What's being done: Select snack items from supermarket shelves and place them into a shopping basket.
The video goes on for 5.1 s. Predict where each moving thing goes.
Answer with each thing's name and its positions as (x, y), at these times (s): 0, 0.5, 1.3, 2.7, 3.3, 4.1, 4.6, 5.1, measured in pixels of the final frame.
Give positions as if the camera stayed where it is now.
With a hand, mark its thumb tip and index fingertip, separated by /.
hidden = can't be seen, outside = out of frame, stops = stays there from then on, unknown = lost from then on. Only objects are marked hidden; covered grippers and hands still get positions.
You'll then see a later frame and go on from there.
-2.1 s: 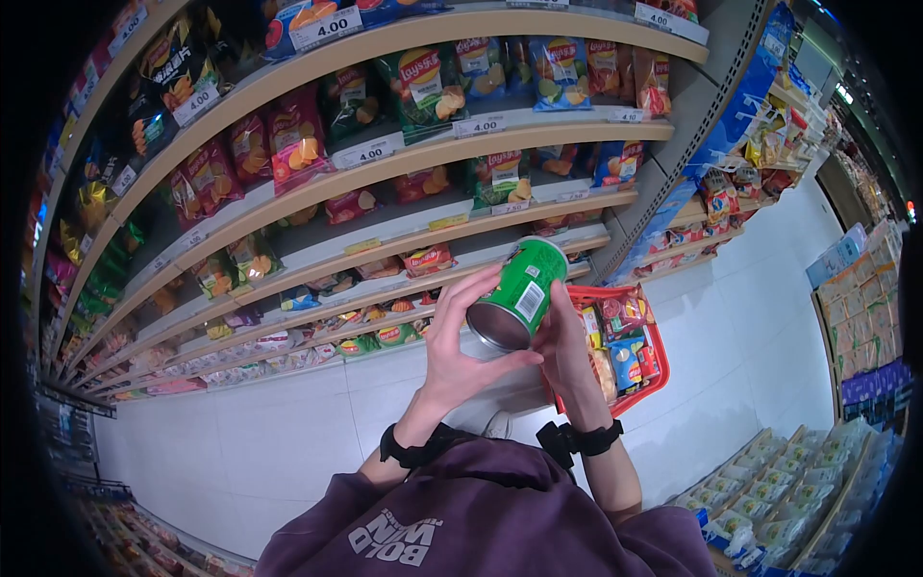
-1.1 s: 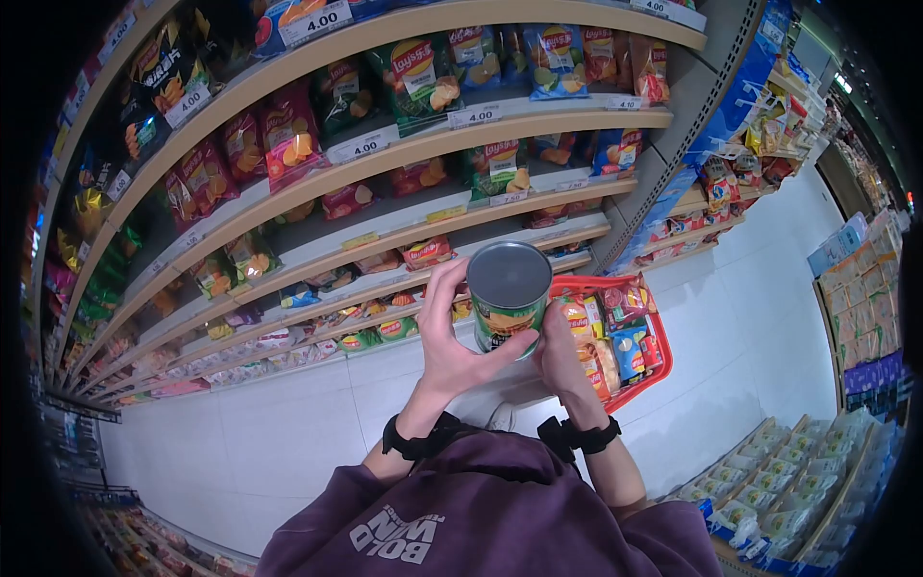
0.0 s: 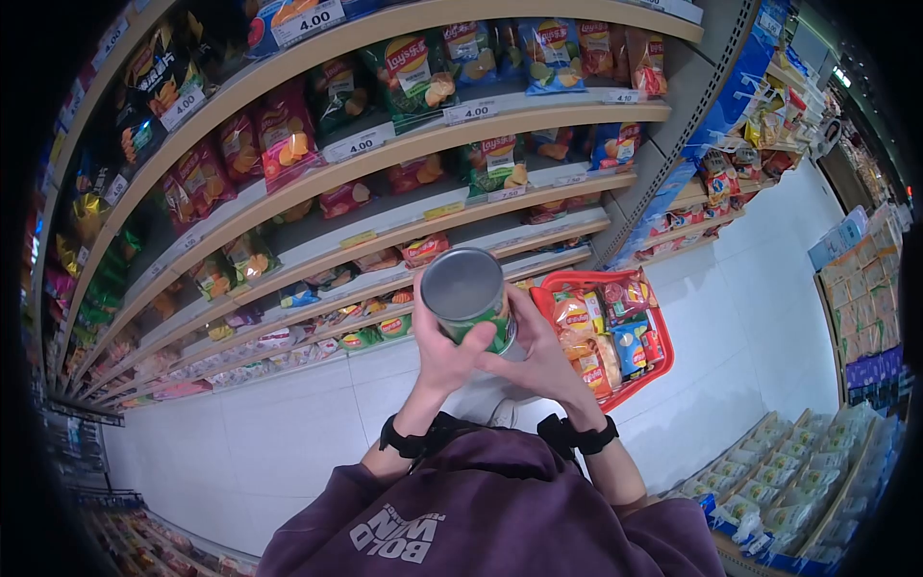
green chip canister: (467, 297) (507, 313) (480, 312) (427, 238) (407, 207) (456, 86) outside hidden
left hand: (494, 325)/(450, 263) (491, 336)/(482, 294) (470, 305)/(467, 296) (419, 245)/(413, 237) (395, 222)/(389, 199) (458, 121)/(415, 52) unknown
right hand: (474, 356)/(494, 277) (515, 307)/(543, 257) (492, 304)/(500, 271) (419, 250)/(444, 202) (398, 213)/(420, 158) (443, 105)/(477, 37) unknown

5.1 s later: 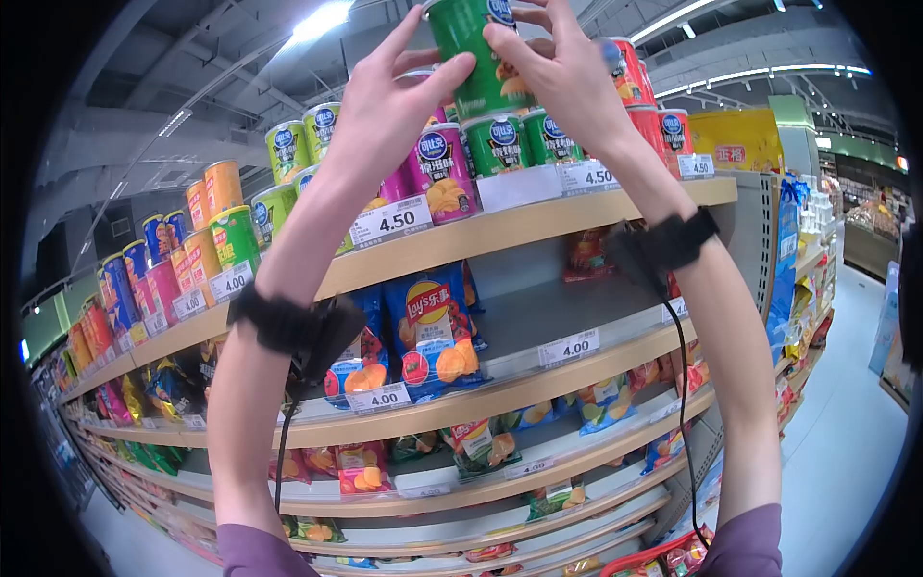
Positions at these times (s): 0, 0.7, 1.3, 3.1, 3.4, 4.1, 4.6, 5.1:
green chip canister: (480, 52) (482, 76) (476, 78) (482, 75) (482, 75) hidden hidden hidden
left hand: (480, 68)/(421, 17) (468, 83)/(439, 42) (467, 89)/(446, 67) unknown
right hand: (492, 33)/(518, 1) (474, 66)/(505, 35) (465, 81)/(503, 48) unknown

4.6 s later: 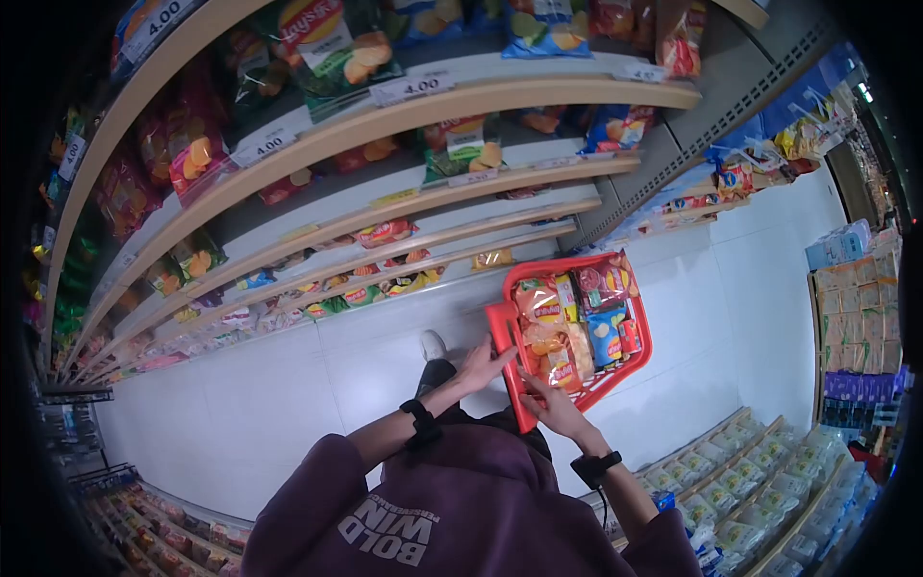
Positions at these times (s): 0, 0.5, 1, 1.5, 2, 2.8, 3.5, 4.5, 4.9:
red chip canister: (629, 336) (629, 336) (627, 332) (626, 332) (582, 362) (361, 492) (359, 526) (410, 516) (411, 517)
left hand: (513, 350)/(500, 342) (520, 352)/(498, 326) (517, 349)/(494, 324) (515, 351)/(494, 323) (547, 377)/(529, 340) (374, 519)/(323, 465) (389, 535)/(334, 512) (425, 530)/(391, 498) (432, 529)/(399, 497)
right hand: (523, 401)/(523, 370) (580, 383)/(583, 371) (619, 345)/(634, 337) (620, 341)/(635, 346) (594, 361)/(614, 325) (375, 487)/(373, 442) (369, 553)/(361, 498) (411, 537)/(405, 486) (412, 542)/(408, 489)

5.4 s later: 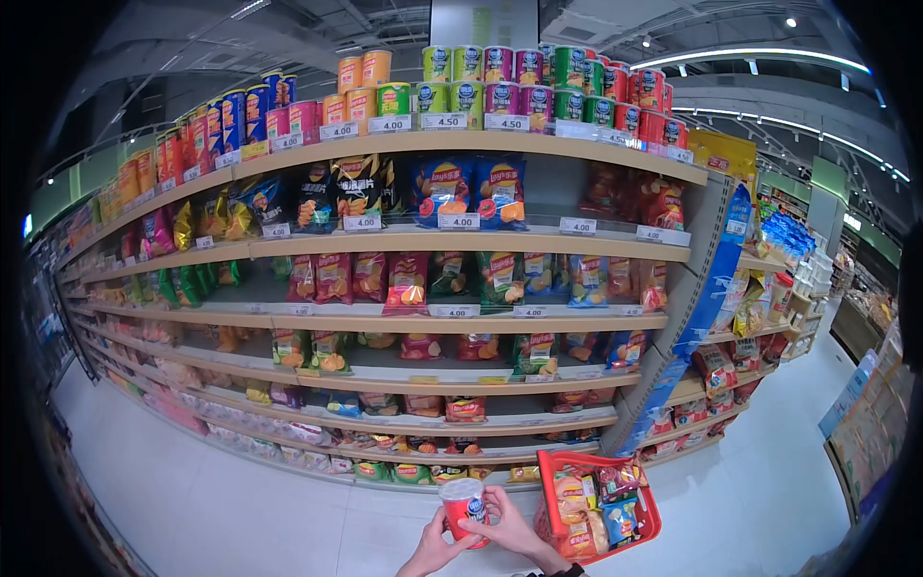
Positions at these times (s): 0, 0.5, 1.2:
red chip canister: (466, 512) (447, 460) (364, 516)
left hand: (476, 536)/(460, 506) (429, 466)/(449, 460) (351, 516)/(368, 515)
right hand: (462, 523)/(477, 490) (460, 510)/(481, 428) (543, 515)/(556, 488)

